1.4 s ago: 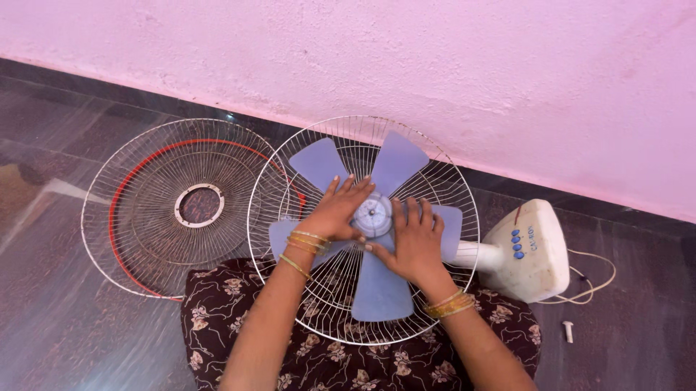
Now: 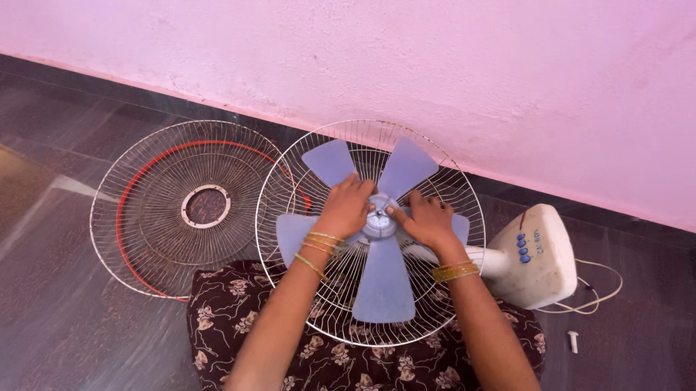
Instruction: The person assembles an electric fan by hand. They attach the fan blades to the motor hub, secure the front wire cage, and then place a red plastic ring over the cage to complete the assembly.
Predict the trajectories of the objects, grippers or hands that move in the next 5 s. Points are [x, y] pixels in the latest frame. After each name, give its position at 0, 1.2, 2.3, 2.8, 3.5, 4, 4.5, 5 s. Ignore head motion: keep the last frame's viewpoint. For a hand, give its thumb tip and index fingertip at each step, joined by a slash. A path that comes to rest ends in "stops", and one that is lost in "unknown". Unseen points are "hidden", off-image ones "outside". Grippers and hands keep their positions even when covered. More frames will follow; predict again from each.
left hand: [373, 207]/[374, 193] [374, 210]/[376, 180] [372, 234]/[376, 186] [373, 230]/[376, 186] [377, 241]/[367, 187] [370, 237]/[370, 185] [313, 196]/[297, 166] [309, 195]/[298, 168]
right hand: [389, 211]/[409, 205] [390, 209]/[399, 200] [381, 236]/[387, 187] [382, 231]/[384, 185] [383, 233]/[397, 188] [378, 237]/[399, 191] [471, 198]/[484, 184] [481, 216]/[480, 197]

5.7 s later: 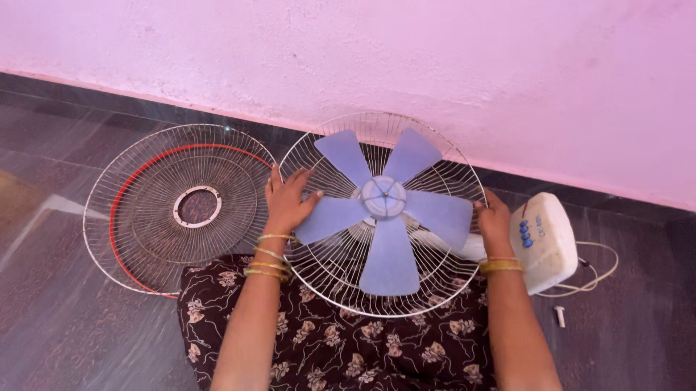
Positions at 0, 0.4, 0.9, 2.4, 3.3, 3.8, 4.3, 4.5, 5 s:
left hand: [322, 194]/[313, 171] [326, 201]/[314, 174] [329, 203]/[316, 176] [339, 218]/[317, 177] [368, 215]/[373, 189] [370, 214]/[374, 188] [374, 217]/[374, 188] [374, 217]/[374, 189] [370, 219]/[368, 183]
right hand: [476, 203]/[477, 187] [478, 195]/[490, 173] [376, 218]/[382, 174] [375, 220]/[381, 177] [377, 222]/[385, 176] [378, 222]/[386, 176] [380, 225]/[399, 181] stops

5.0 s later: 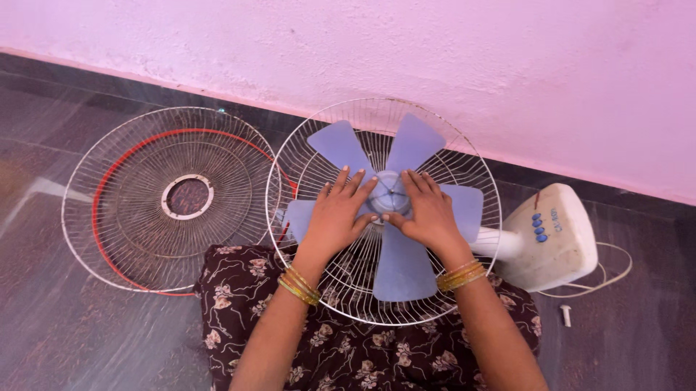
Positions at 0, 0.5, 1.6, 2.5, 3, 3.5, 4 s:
front wire cage: [187, 197] [187, 197] [187, 200] [185, 192] [154, 183] [140, 142] [132, 102]
left hand: [376, 218]/[375, 179] [283, 167]/[281, 147] [282, 207]/[277, 204] [268, 185]/[261, 173] [202, 160]/[194, 146] [7, 118]/[10, 107] outside

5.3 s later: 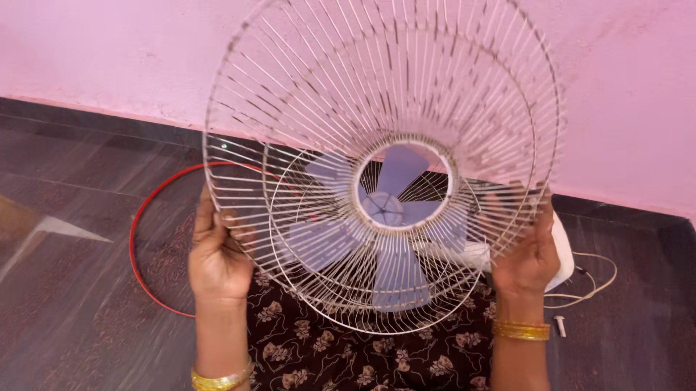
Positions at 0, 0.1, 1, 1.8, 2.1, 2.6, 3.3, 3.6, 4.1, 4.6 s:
front wire cage: [400, 177] [404, 185] [398, 212] [395, 210] stops
left hand: [221, 213]/[212, 185] [234, 221]/[223, 191] [271, 225]/[277, 213] [273, 223]/[276, 213] [273, 222]/[276, 210] [272, 220]/[274, 208] stops
right hand: [553, 215]/[539, 184] [552, 221]/[538, 190] [495, 231]/[496, 219] [489, 226]/[491, 216] [488, 227]/[488, 216] [490, 229]/[488, 217] [485, 231]/[486, 218] stops

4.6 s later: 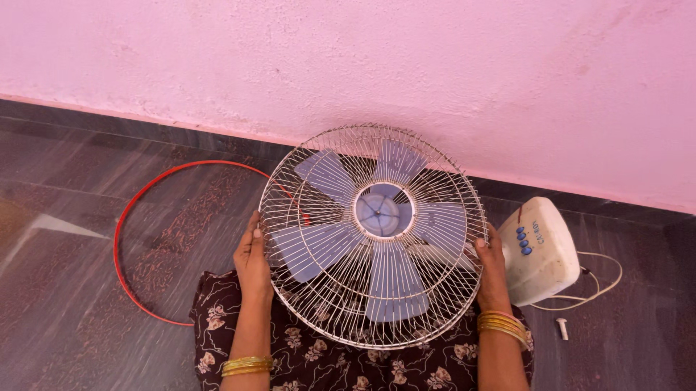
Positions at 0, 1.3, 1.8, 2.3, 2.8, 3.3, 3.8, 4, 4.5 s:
left hand: [258, 229]/[256, 214] [257, 228]/[256, 212] [259, 229]/[256, 211] [260, 229]/[259, 211] [261, 230]/[259, 210] [260, 229]/[260, 209] [267, 224]/[257, 208] [277, 224]/[258, 206] [282, 227]/[252, 199]

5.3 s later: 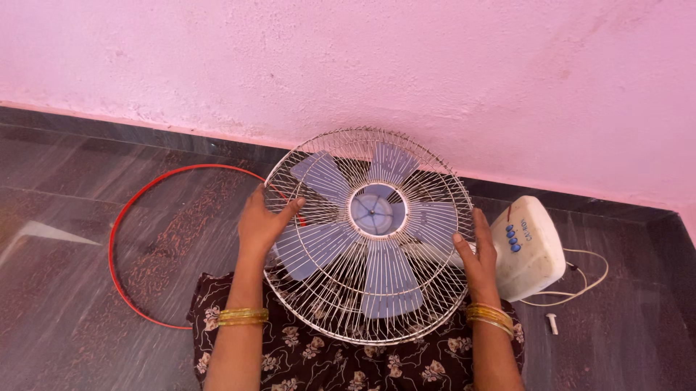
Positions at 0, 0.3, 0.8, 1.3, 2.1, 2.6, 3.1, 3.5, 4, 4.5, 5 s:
red plastic ring: [207, 247] [207, 247] [207, 247] [207, 247] [207, 247] [207, 247] [207, 247] [203, 246] [185, 230] [19, 224] [67, 27]
left hand: [304, 202]/[259, 186] [303, 202]/[262, 186] [301, 200]/[265, 185] [301, 199]/[261, 182] [301, 200]/[258, 176] [252, 208]/[227, 188] [218, 285]/[226, 280] [193, 311]/[194, 299] [180, 302]/[183, 299] [99, 195]/[106, 177] outside
right hand: [454, 235]/[475, 209] [451, 236]/[474, 209] [451, 235]/[474, 208] [450, 235]/[473, 208] [453, 230]/[476, 204] [445, 231]/[465, 198] [430, 229]/[445, 193] [428, 229]/[442, 194] [428, 230]/[441, 195] [424, 234]/[434, 198] [427, 230]/[439, 188]

